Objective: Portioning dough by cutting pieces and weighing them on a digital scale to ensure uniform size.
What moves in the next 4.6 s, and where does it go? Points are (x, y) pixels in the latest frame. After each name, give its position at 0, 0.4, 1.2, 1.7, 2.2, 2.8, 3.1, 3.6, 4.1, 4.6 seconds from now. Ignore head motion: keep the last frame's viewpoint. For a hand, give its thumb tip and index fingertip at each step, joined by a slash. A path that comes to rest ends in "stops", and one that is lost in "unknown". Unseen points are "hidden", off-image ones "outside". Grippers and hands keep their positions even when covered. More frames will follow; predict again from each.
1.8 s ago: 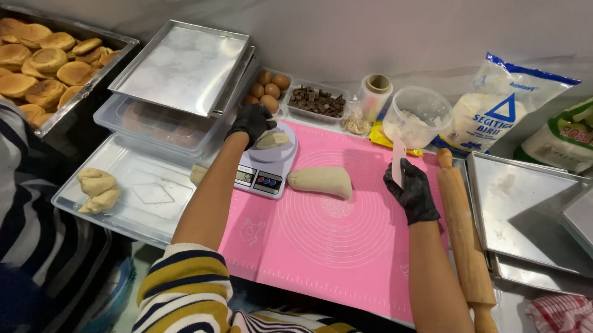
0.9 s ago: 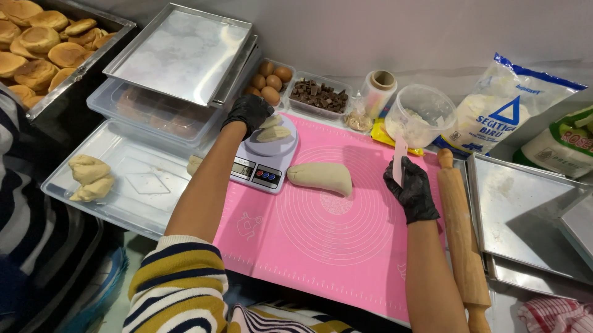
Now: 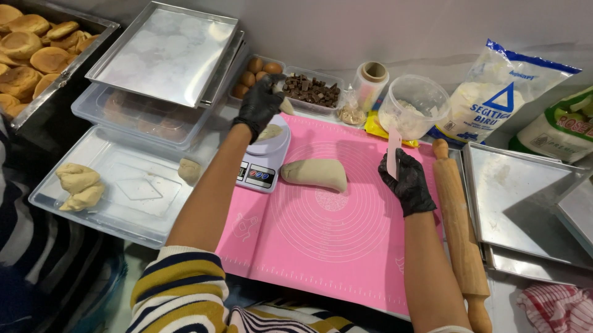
pink plastic dough scraper: (393, 153) (401, 146) (373, 148) (362, 134) (360, 136) (363, 140) (363, 144) (364, 144) (364, 145) (379, 138)
small dough wedge: (285, 105) (366, 154) (360, 155) hidden hidden hidden hidden hidden hidden (366, 156)
left hand: (286, 93)/(287, 80) (365, 152)/(362, 147) (363, 159)/(359, 147) (357, 151)/(355, 138) (259, 104)/(252, 104) (262, 90)/(237, 74) (258, 88)/(232, 73) (271, 117)/(251, 95) (292, 127)/(272, 98) (289, 137)/(277, 114)
right hand: (395, 149)/(389, 152) (403, 138)/(416, 139) (374, 151)/(388, 140) (365, 145)/(378, 130) (365, 142)/(376, 132) (369, 142)/(381, 132) (368, 144)/(382, 134) (368, 144)/(382, 134) (371, 143)/(385, 134) (385, 130)/(401, 130)

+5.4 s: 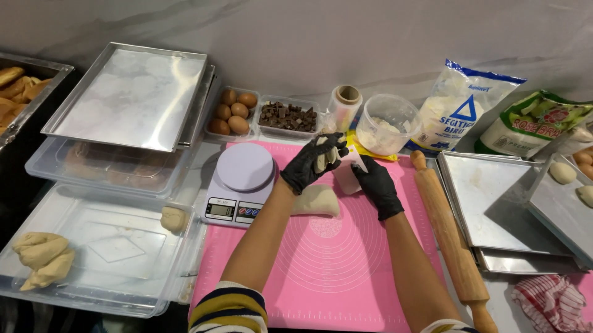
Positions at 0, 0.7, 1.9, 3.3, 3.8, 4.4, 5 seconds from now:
dough portion: (325, 154) (333, 157) (338, 157) (347, 171) (347, 174) (348, 172) (349, 165)
left hand: (339, 149)/(339, 131) (336, 146)/(344, 137) (347, 143)/(356, 146) (334, 143)/(356, 141) (340, 142)/(371, 148) (349, 158)/(359, 154) (363, 155)/(359, 145)
right hand: (351, 164)/(359, 156) (355, 163)/(361, 151) (362, 156)/(368, 142) (341, 166)/(337, 159) (343, 170)/(342, 169) (373, 155)/(380, 140) (368, 157)/(369, 144)

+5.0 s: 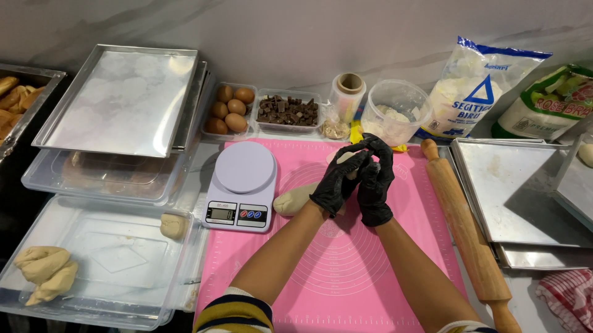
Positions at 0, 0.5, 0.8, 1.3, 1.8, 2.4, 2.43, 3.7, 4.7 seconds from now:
pink plastic dough scraper: (349, 179) (349, 179) (349, 179) (349, 179) (349, 179) (349, 179) (349, 179) (349, 179) (387, 170)
dough portion: (348, 165) (348, 169) (344, 170) (354, 175) (351, 167) (348, 222) (333, 232) (158, 263) (158, 263)
left hand: (365, 151)/(361, 140) (352, 149)/(364, 148) (333, 141)/(359, 156) (337, 137)/(358, 156) (352, 145)/(367, 133) (390, 229)/(380, 227) (375, 231)/(364, 235) (170, 239)/(152, 214) (359, 167)/(351, 165)
right hand: (370, 154)/(370, 140) (384, 153)/(374, 138) (380, 153)/(366, 142) (361, 170)/(349, 160) (399, 149)/(384, 126) (384, 144)/(357, 146) (384, 144)/(357, 146) (371, 145)/(363, 148) (383, 146)/(380, 140)

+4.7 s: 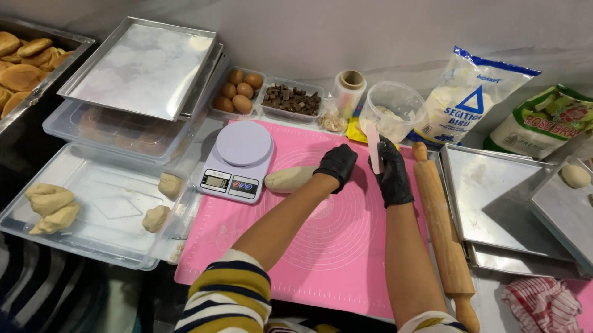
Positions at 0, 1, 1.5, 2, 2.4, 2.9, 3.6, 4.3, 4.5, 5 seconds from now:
pink plastic dough scraper: (373, 148) (322, 143) (295, 139) (289, 138) (282, 133) (281, 134) (305, 155) (367, 148) (371, 151) (379, 152)
large dough log: (296, 179) (308, 176) (300, 174) (295, 173) (294, 171) (295, 175) (291, 173) (289, 181) stops
long dough slice: hidden hidden hidden hidden hidden hidden hidden (333, 172) (340, 183) (295, 136)
left hand: (354, 159)/(348, 157) (318, 181)/(318, 161) (316, 186)/(315, 162) (312, 186)/(313, 162) (312, 187)/(312, 162) (315, 196)/(315, 160) (311, 196)/(313, 165) (320, 178)/(323, 164) (336, 194)/(341, 181) (298, 132)/(296, 129)
right hand: (379, 141)/(378, 136) (340, 160)/(351, 144) (332, 169)/(342, 161) (327, 181)/(338, 167) (326, 175)/(335, 157) (325, 171)/(331, 151) (337, 175)/(350, 165) (391, 156)/(384, 158) stops

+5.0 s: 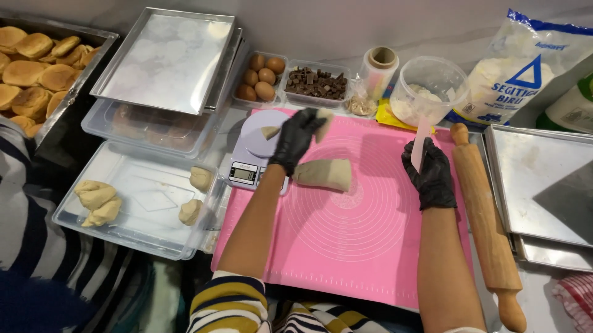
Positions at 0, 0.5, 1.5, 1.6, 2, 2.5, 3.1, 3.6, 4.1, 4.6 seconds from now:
pink plastic dough scraper: (421, 143) (420, 144) (419, 147) (420, 147) (412, 143) (384, 155) (390, 149) (385, 160) (375, 160) (363, 151)
large dough log: (324, 174) (324, 174) (324, 174) (324, 174) (324, 174) (336, 173) (347, 169) (351, 176) stops
long dough slice: (323, 125) (302, 126) (264, 127) stops
left hand: (327, 120)/(325, 117) (278, 110)/(260, 106) (262, 194)/(235, 174) (261, 195)/(235, 175) (350, 221)/(356, 189) (345, 193)/(348, 149) (354, 191)/(358, 152) (357, 197)/(364, 157) stops
right hand: (427, 138)/(416, 140) (426, 140)/(416, 143) (427, 143)/(418, 146) (427, 142)/(418, 145) (413, 142)/(418, 133) (387, 156)/(404, 133) (392, 150)/(414, 131) (385, 162)/(405, 143) (375, 166)/(391, 146) (366, 161)/(370, 138)

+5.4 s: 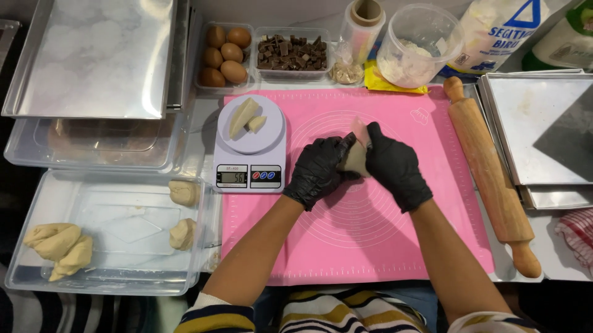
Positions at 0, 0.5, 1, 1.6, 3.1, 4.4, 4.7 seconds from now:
pink plastic dough scraper: (360, 135) (376, 123) (399, 128) (399, 128) (399, 128) (414, 132) (418, 137)
thin dough slice: hidden (372, 146) (372, 146) (378, 140) (255, 134) (259, 127) (314, 132)
left hand: (356, 178)/(354, 135) (355, 178)/(353, 136) (358, 178)/(355, 136) (360, 180)/(358, 136) (355, 223)/(343, 214) (258, 130)/(253, 122) (313, 129)/(307, 120)
right hand: (368, 149)/(371, 121) (381, 135)/(391, 115) (393, 138)/(404, 98) (382, 145)/(378, 127) (295, 115)/(296, 98) (402, 145)/(427, 108) (400, 141)/(436, 99)

